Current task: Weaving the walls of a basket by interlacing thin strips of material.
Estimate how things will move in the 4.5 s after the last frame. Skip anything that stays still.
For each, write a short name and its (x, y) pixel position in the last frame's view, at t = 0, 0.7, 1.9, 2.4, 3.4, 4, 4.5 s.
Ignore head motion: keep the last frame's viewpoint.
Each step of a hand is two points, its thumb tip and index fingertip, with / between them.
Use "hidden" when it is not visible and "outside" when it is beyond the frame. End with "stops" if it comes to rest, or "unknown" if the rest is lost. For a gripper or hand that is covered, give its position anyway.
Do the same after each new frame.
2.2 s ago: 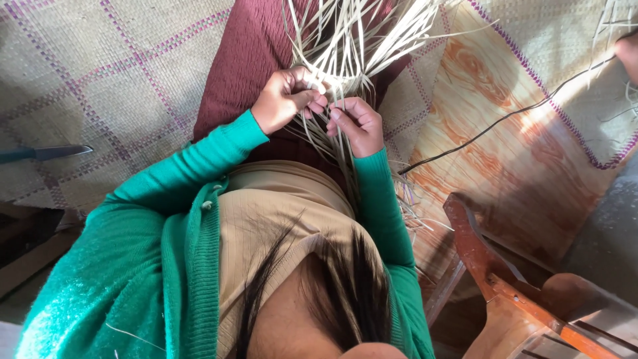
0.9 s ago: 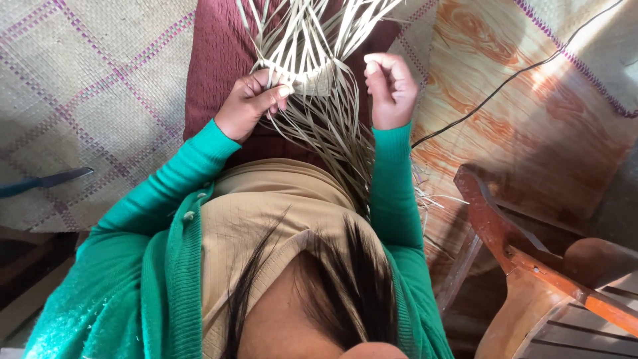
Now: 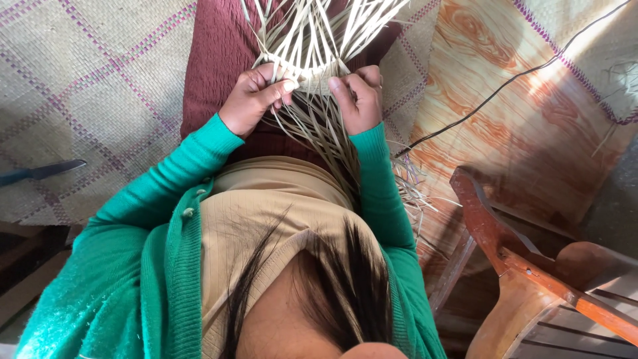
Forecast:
partly woven basket with loose pale strips: (314, 78) (312, 74) (308, 73) (309, 72) (320, 79) (319, 86) (311, 92)
left hand: (289, 86)/(293, 86) (291, 84)/(292, 87) (292, 83)/(293, 83) (299, 85)/(274, 61) (301, 73)/(303, 58) (316, 88)/(310, 84) (249, 19)/(255, 16)
right hand: (331, 82)/(340, 90) (333, 92)/(330, 89) (338, 82)/(321, 85) (329, 87)/(316, 85) (330, 104)/(335, 87) (313, 93)/(319, 77) (313, 103)/(318, 95)

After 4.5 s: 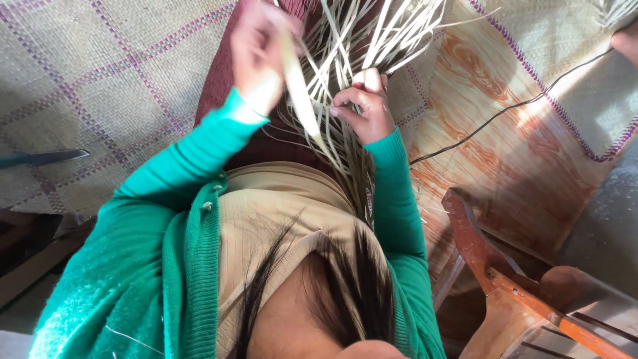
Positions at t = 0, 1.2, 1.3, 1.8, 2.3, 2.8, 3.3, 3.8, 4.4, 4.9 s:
partly woven basket with loose pale strips: (334, 103) (324, 103) (321, 101) (323, 99) (327, 94) (326, 92) (326, 90) (324, 90) (313, 91) (309, 87)
left hand: (288, 30)/(297, 28) (304, 92)/(304, 69) (315, 95)/(311, 88) (310, 90)/(311, 87) (312, 89)/(305, 77) (320, 86)/(322, 81) (313, 82)/(314, 80) (319, 82)/(318, 82) (296, 73)/(300, 78) (287, 78)/(288, 71)
right hand: (331, 114)/(337, 107) (335, 93)/(338, 97) (329, 87)/(338, 94) (337, 80)/(345, 77) (332, 105)/(339, 92) (321, 111)/(337, 95) (325, 120)/(326, 98) (329, 119)/(323, 105) (317, 103)/(334, 84) (315, 103)/(325, 81)

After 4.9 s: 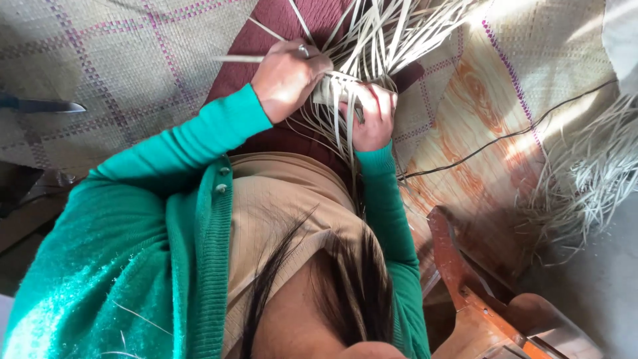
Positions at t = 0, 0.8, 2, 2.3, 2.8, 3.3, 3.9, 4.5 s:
partly woven basket with loose pale strips: (339, 88) (349, 94) (351, 97) (350, 99) (346, 96) (351, 98) (357, 104) (357, 103)
left hand: (321, 74)/(324, 69) (333, 85)/(342, 81) (339, 98)/(341, 97) (338, 98)/(339, 96) (333, 87)/(338, 87) (339, 89)/(340, 89) (342, 102)/(344, 99) (343, 100)/(346, 98)
right hand: (339, 105)/(355, 85) (364, 93)/(366, 83) (370, 74)/(373, 67) (357, 85)/(357, 80) (331, 120)/(330, 112) (331, 118)/(347, 114) (393, 83)/(385, 65) (367, 65)/(372, 66)

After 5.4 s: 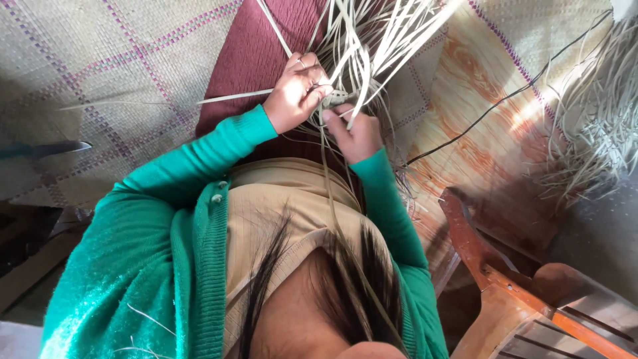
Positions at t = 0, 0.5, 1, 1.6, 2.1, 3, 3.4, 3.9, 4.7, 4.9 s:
partly woven basket with loose pale strips: (341, 98) (340, 98) (342, 99) (337, 99) (338, 103) (342, 104) (341, 105) (341, 110) stops
left hand: (327, 91)/(326, 84) (326, 94)/(325, 88) (327, 97)/(328, 87) (338, 96)/(331, 100) (336, 97)/(323, 98) (326, 95)/(327, 93) (332, 109)/(335, 102) (334, 112)/(341, 107) (331, 102)/(326, 98) (329, 99)/(331, 95)
right hand: (328, 116)/(330, 117) (338, 112)/(331, 110) (357, 76)/(358, 53) (342, 80)/(353, 73) (339, 80)/(344, 75) (336, 116)/(340, 115) (345, 103)/(338, 103) (347, 85)/(346, 88) (354, 112)/(361, 102) (333, 122)/(338, 116)

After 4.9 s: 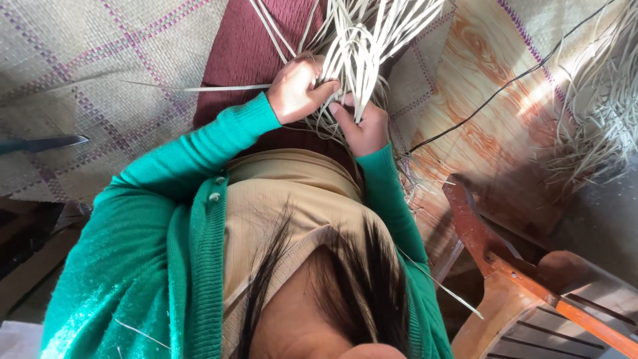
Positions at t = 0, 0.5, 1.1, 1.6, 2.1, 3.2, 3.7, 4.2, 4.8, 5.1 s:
partly woven basket with loose pale strips: (341, 98) (339, 97) (343, 101) (334, 95) (338, 101) (342, 87) (325, 98) (323, 98) (322, 95) (313, 91)
left hand: (331, 85)/(332, 82) (334, 88)/(332, 83) (335, 94)/(332, 98) (330, 84)/(331, 88) (337, 94)/(330, 89) (334, 87)/(348, 77) unknown
right hand: (336, 111)/(341, 104) (353, 97)/(340, 90) (364, 87)/(364, 78) (351, 93)/(345, 87) (469, 97)/(468, 76) (347, 94)/(348, 85) (346, 107)/(342, 105) (350, 96)/(343, 90) (342, 96)/(339, 88) (337, 95)/(335, 90)

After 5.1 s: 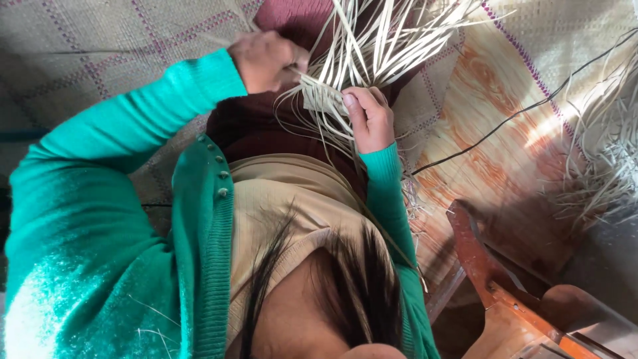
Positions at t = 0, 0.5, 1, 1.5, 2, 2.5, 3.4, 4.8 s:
partly woven basket with loose pale strips: (322, 96) (323, 97) (334, 101) (338, 117) (338, 116) (341, 113) (336, 114) (335, 115)
left hand: (290, 72)/(293, 73) (291, 75)/(317, 44) (321, 90)/(315, 84) (325, 109)/(316, 109) (329, 112)/(321, 107) (332, 114)/(317, 114) (322, 107)/(322, 105) (321, 114)/(325, 112)
right hand: (345, 100)/(343, 96) (339, 105)/(345, 96) (349, 105)/(349, 94) (353, 95)/(357, 95) (333, 147)/(331, 144) (344, 131)/(344, 125) (356, 105)/(356, 89) (338, 112)/(337, 104)

